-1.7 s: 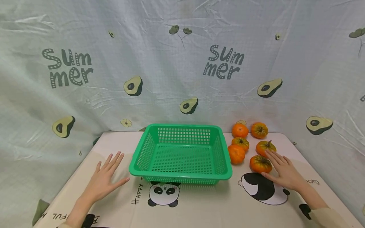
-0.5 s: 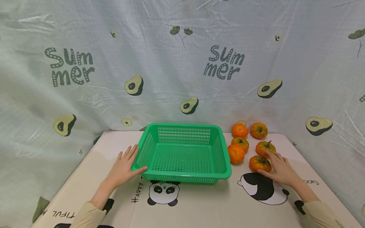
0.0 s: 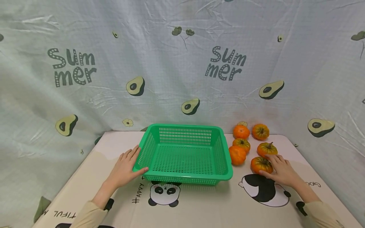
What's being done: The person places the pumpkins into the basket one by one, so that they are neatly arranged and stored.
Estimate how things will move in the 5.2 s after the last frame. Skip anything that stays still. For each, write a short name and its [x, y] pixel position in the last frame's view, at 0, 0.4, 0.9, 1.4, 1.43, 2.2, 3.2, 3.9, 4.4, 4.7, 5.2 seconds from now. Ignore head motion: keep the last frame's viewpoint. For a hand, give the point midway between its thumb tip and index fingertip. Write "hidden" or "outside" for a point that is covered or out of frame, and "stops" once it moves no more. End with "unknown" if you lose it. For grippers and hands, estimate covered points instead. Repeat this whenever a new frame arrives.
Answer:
small orange-green pumpkin: [261, 166] [261, 166] [261, 166] [260, 166] [260, 166] [259, 163] [244, 150] [229, 144] [221, 141] [216, 140] [210, 138]
right hand: [259, 164] [258, 163] [255, 164] [255, 164] [255, 164] [253, 161] [237, 149] [222, 144] [214, 141] [208, 139] [202, 138]

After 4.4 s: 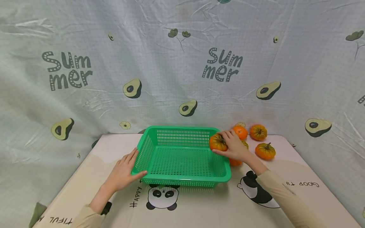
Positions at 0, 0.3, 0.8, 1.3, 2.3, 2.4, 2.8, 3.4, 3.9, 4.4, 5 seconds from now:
small orange-green pumpkin: [219, 142] [214, 141] [208, 140] [205, 142] [205, 146] [205, 148] stops
right hand: [212, 142] [206, 141] [200, 140] [198, 142] [198, 145] [198, 145] [200, 145] [205, 143] [216, 147] [228, 149] [232, 149]

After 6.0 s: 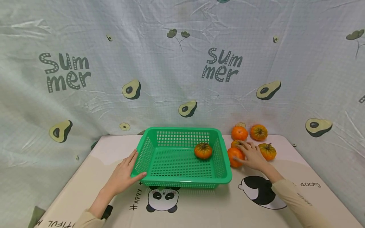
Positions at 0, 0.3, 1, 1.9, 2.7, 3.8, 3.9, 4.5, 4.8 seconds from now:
small orange-green pumpkin: [236, 157] [237, 158] [240, 161] [245, 163] [245, 163] [245, 162] [244, 162] [241, 160] [239, 155]
right hand: [231, 151] [233, 154] [236, 160] [238, 162] [237, 164] [237, 161] [237, 161] [233, 158] [231, 153]

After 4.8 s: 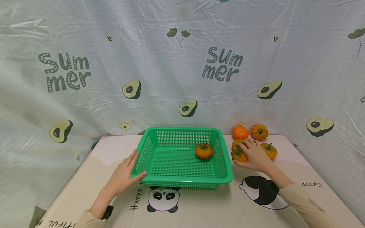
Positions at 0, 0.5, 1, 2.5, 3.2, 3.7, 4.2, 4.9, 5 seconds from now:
small orange-green pumpkin: [240, 155] [234, 150] [225, 153] [211, 157] [208, 161] [208, 164] [207, 167] stops
right hand: [232, 153] [225, 148] [215, 152] [202, 157] [199, 160] [200, 160] [201, 157] [218, 154] [220, 154]

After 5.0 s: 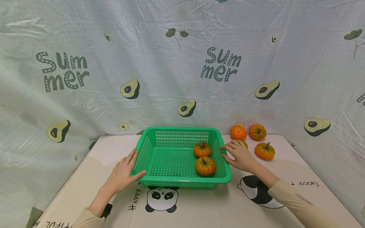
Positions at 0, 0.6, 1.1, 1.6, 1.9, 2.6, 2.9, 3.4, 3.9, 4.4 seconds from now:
right hand: [218, 153] [232, 147] [236, 142] [235, 140] [234, 140] [232, 143] [232, 143] [232, 143] [234, 145] [234, 147]

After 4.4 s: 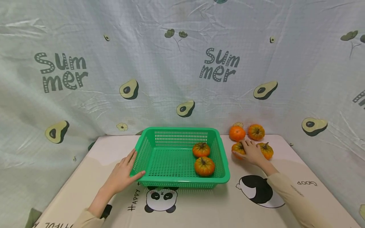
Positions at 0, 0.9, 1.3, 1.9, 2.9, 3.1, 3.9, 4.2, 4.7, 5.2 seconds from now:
small orange-green pumpkin: [240, 150] [236, 144] [229, 144] [214, 145] [191, 134] [190, 132] [181, 139] [182, 142] [184, 145] [183, 152]
right hand: [233, 147] [228, 142] [221, 142] [205, 143] [182, 131] [181, 129] [174, 137] [174, 141] [176, 143] [176, 146]

